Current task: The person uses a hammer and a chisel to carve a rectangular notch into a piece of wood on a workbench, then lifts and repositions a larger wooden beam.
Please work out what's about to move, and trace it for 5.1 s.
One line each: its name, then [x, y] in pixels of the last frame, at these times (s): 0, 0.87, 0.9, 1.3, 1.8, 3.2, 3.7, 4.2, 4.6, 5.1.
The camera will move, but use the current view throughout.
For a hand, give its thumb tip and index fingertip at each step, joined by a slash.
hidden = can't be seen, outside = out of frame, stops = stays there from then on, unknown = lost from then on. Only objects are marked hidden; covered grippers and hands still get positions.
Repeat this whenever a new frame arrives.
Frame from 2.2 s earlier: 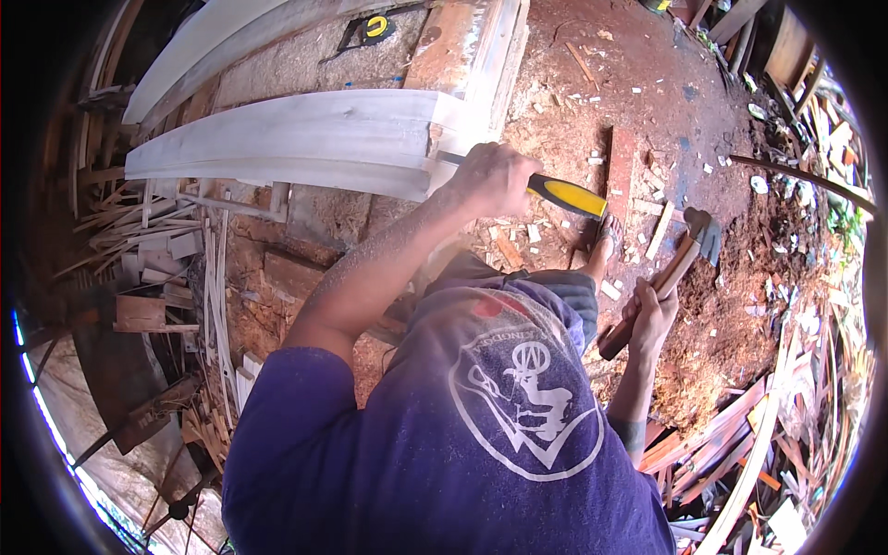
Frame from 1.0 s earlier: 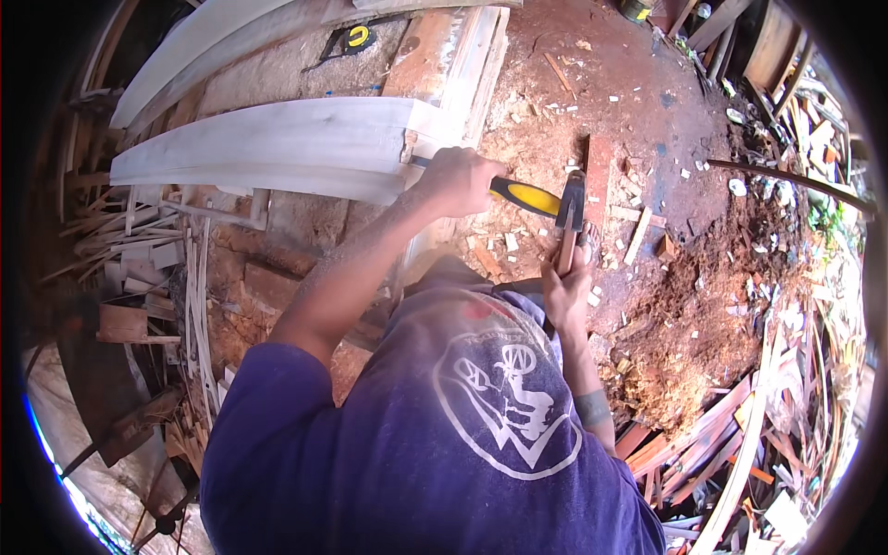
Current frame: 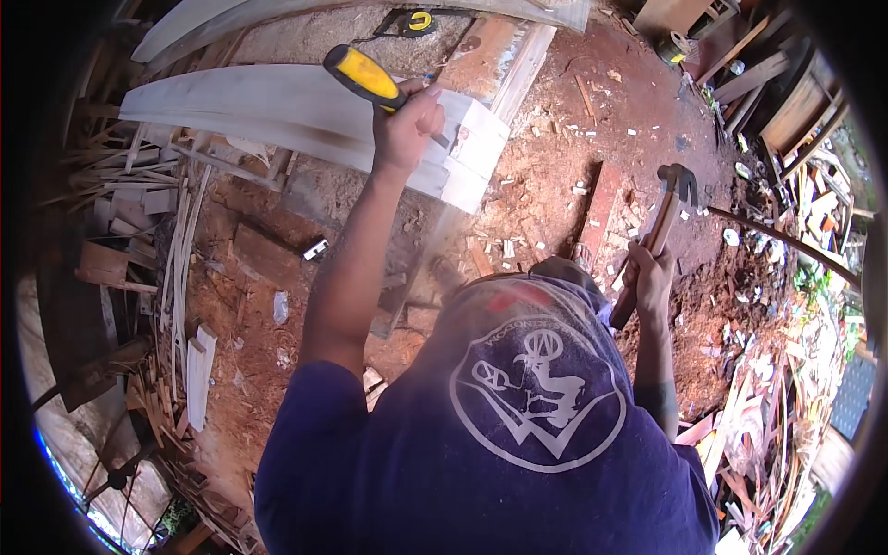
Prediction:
chisel with yellow and black handle: [395, 103] [390, 117] [387, 117] [409, 121] [418, 120] [417, 124] [456, 76] [419, 118] [413, 120] [422, 115]
claw hammer with wooden handle: [662, 222] [647, 212] [647, 212] [645, 207] [572, 67] [540, 116] [658, 109] [657, 127] [642, 123] [506, 102]
left hand: [436, 88]/[415, 115] [426, 102]/[404, 126] [425, 102]/[402, 126] [444, 110]/[421, 131] [461, 110]/[437, 128] [446, 115]/[437, 126] [479, 77]/[460, 94] [455, 101]/[432, 124] [447, 101]/[425, 127] [464, 109]/[439, 131]
right hand: [635, 243]/[640, 250] [624, 233]/[630, 239] [623, 232]/[629, 238] [619, 231]/[624, 233] [611, 155]/[636, 132] [586, 147]/[575, 114] [654, 155]/[657, 135] [650, 176]/[652, 152] [636, 174]/[642, 152] [574, 169]/[589, 130]

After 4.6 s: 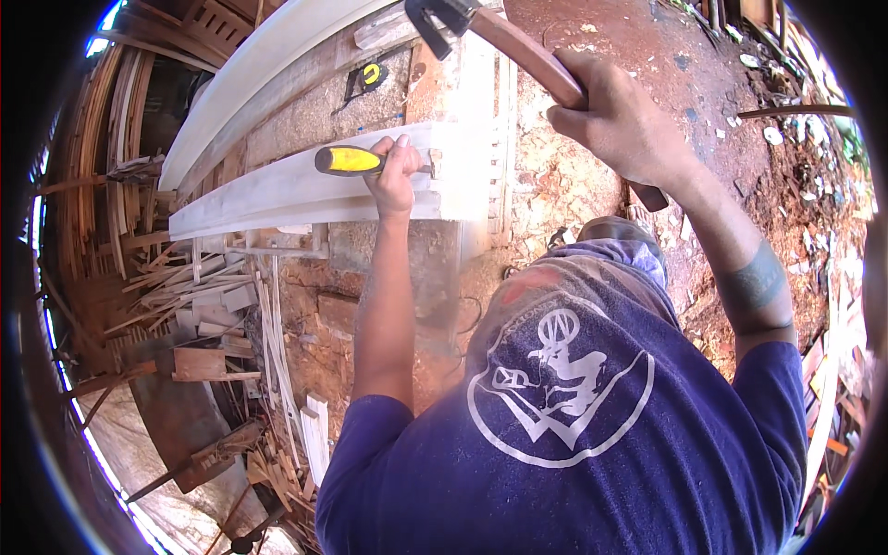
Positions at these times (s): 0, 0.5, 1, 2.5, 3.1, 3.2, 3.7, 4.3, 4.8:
chisel with yellow and black handle: [380, 164] [385, 157] [398, 152] [396, 156] [401, 151] [399, 151] [398, 103] [380, 150] [394, 148]
claw hammer with wooden handle: [534, 61] [380, 129] [412, 114] [512, 54] outside [367, 53] [513, 47] [522, 72] [474, 44]
left hand: [400, 136]/[393, 165] [417, 135]/[407, 162] [422, 136]/[410, 162] [418, 136]/[408, 159] [425, 134]/[416, 157] [421, 133]/[416, 154] [420, 95]/[404, 118] [400, 126]/[393, 148] [417, 126]/[406, 148]
right hand: [558, 111]/[558, 86] [476, 142]/[467, 104] [473, 103]/[442, 74] [557, 91]/[551, 69] [421, 19]/outside [471, 79]/[452, 51] [550, 89]/[548, 74] [555, 121]/[557, 101] [530, 78]/[524, 53]

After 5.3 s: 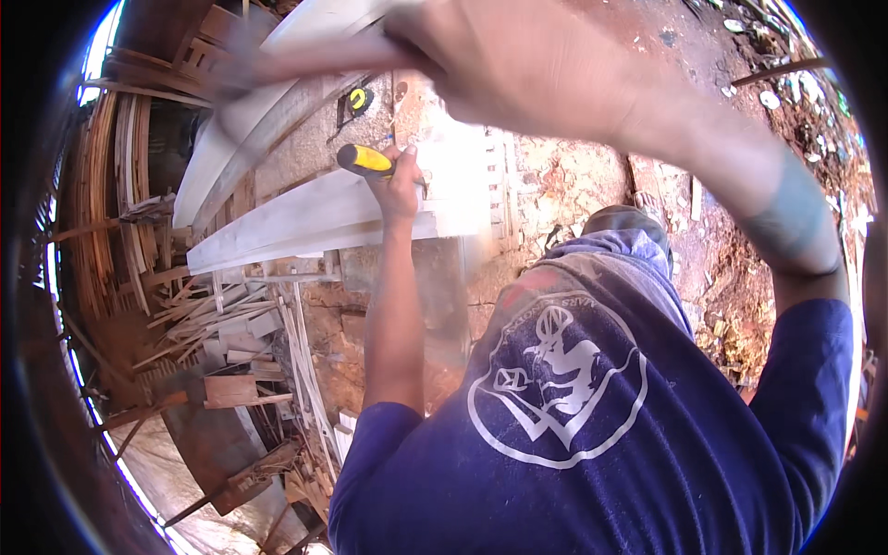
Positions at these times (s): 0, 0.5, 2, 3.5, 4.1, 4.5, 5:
chisel with yellow and black handle: [390, 168] [390, 169] [366, 168] [378, 165] [379, 123] [373, 179] [382, 172]
claw hammer with wooden handle: [347, 55] [392, 30] [477, 48] [246, 7] [499, 44] [486, 52] [365, 60]
left hand: [409, 148]/[404, 171] [412, 151]/[402, 176] [382, 143]/[376, 168] [398, 144]/[388, 167] [392, 110]/[388, 132] [385, 154]/[384, 178] [398, 145]/[392, 176]
right hand: [441, 75]/[419, 61] [493, 64]/[477, 44] [520, 88]/[511, 68] [388, 63]/[356, 37] [532, 87]/[531, 62] [512, 95]/[518, 75] [460, 83]/[447, 62]

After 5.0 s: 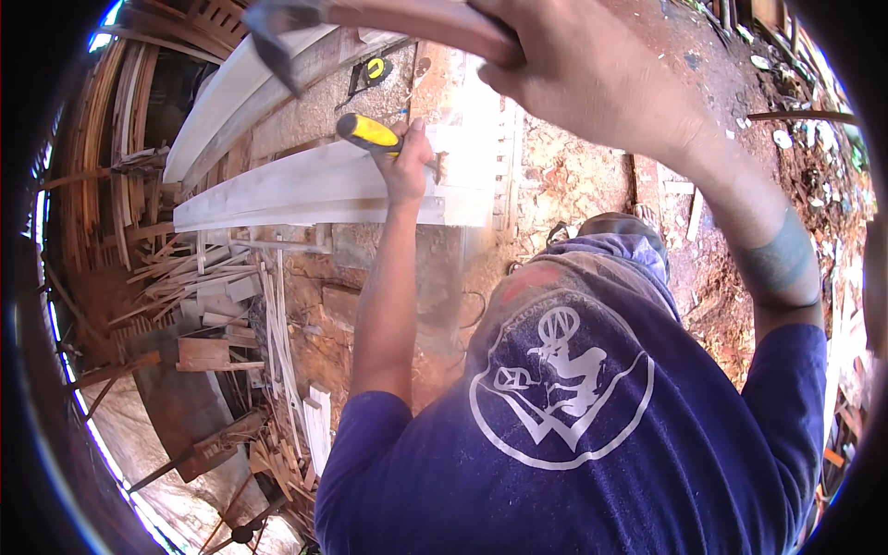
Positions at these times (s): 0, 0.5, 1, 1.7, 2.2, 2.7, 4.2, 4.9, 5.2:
chisel with yellow and black handle: [397, 146] [402, 147] [406, 192] [395, 159] [401, 158] [399, 164] [398, 162] [404, 170] [430, 94]
claw hammer with wooden handle: [423, 19] outside [540, 15] [510, 66] [437, 112] [518, 74] [377, 106] [533, 59] [625, 103]
left hand: [419, 121]/[406, 152] [424, 126]/[410, 152] [428, 159]/[423, 186] [420, 136]/[409, 163] [423, 138]/[411, 165] [418, 147]/[414, 172] [420, 138]/[413, 170] [422, 140]/[415, 166] [462, 85]/[449, 107]
right hand: [523, 66]/[513, 42] [504, 69]/[498, 53] [574, 72]/[562, 33] [546, 112]/[549, 89] [523, 111]/[489, 81] [588, 121]/[573, 97] [468, 93]/[444, 65] [577, 113]/[576, 99] [628, 155]/[634, 151]

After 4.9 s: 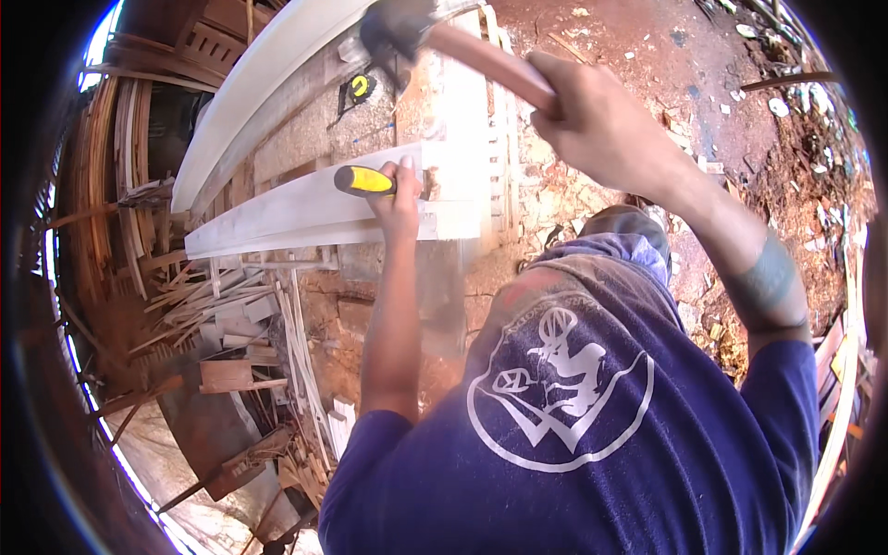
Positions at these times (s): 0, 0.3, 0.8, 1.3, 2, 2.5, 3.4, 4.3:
chisel with yellow and black handle: [391, 185] [409, 108] [519, 175] [516, 170] [512, 165] [509, 166] [534, 198] [516, 180]
claw hammer with wooden handle: [488, 62] [593, 91] [697, 191] [679, 209] [701, 197] [675, 212] [664, 206] [730, 238]
left hand: [405, 153]/[402, 180] [438, 94]/[428, 117] [524, 177]/[524, 165] [515, 168]/[518, 162] [520, 156]/[511, 161] [506, 169]/[510, 156] [533, 198]/[536, 183] [511, 183]/[519, 167]
right hand: [539, 110]/[538, 95] [602, 144]/[609, 139] [663, 215]/[671, 223] [647, 231]/[658, 236] [655, 207]/[652, 214] [629, 227]/[629, 233] [637, 231]/[644, 232] [662, 227]/[661, 233]

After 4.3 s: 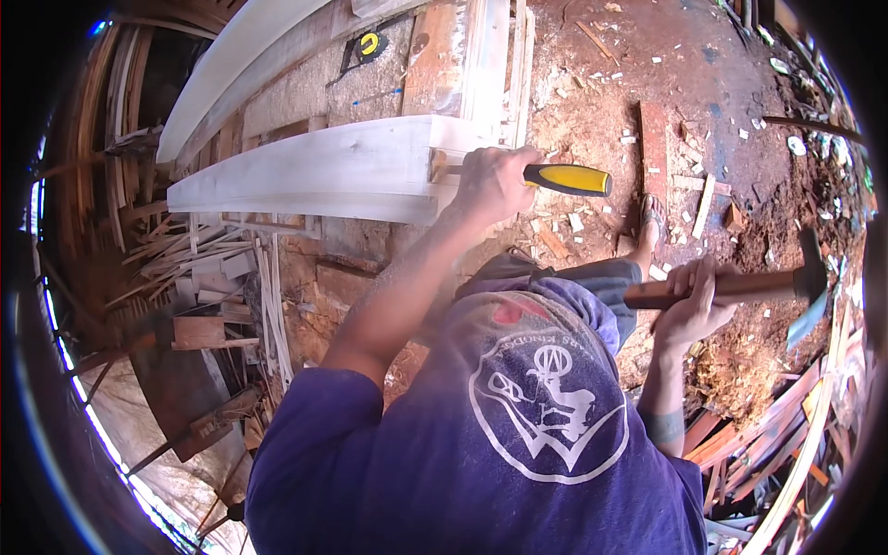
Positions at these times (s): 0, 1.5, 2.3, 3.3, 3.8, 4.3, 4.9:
chisel with yellow and black handle: [533, 173] [530, 188] [523, 177] [268, 153] [383, 153] [390, 157] [391, 167]
claw hammer with wooden handle: [749, 287] [681, 232] [760, 289] [701, 234] [652, 183] [376, 142] [399, 30]
left hand: [526, 176]/[538, 160] [533, 193]/[540, 174] [525, 179]/[527, 167] [267, 118]/[284, 146] [405, 128]/[395, 159] [412, 132]/[402, 162] [418, 145]/[411, 174]
right hand: [683, 258]/[682, 265] [645, 246]/[652, 251] [695, 252]/[691, 257] [669, 246]/[674, 251] [624, 214]/[633, 218] [472, 111]/[432, 73] [511, 61]/[489, 37]

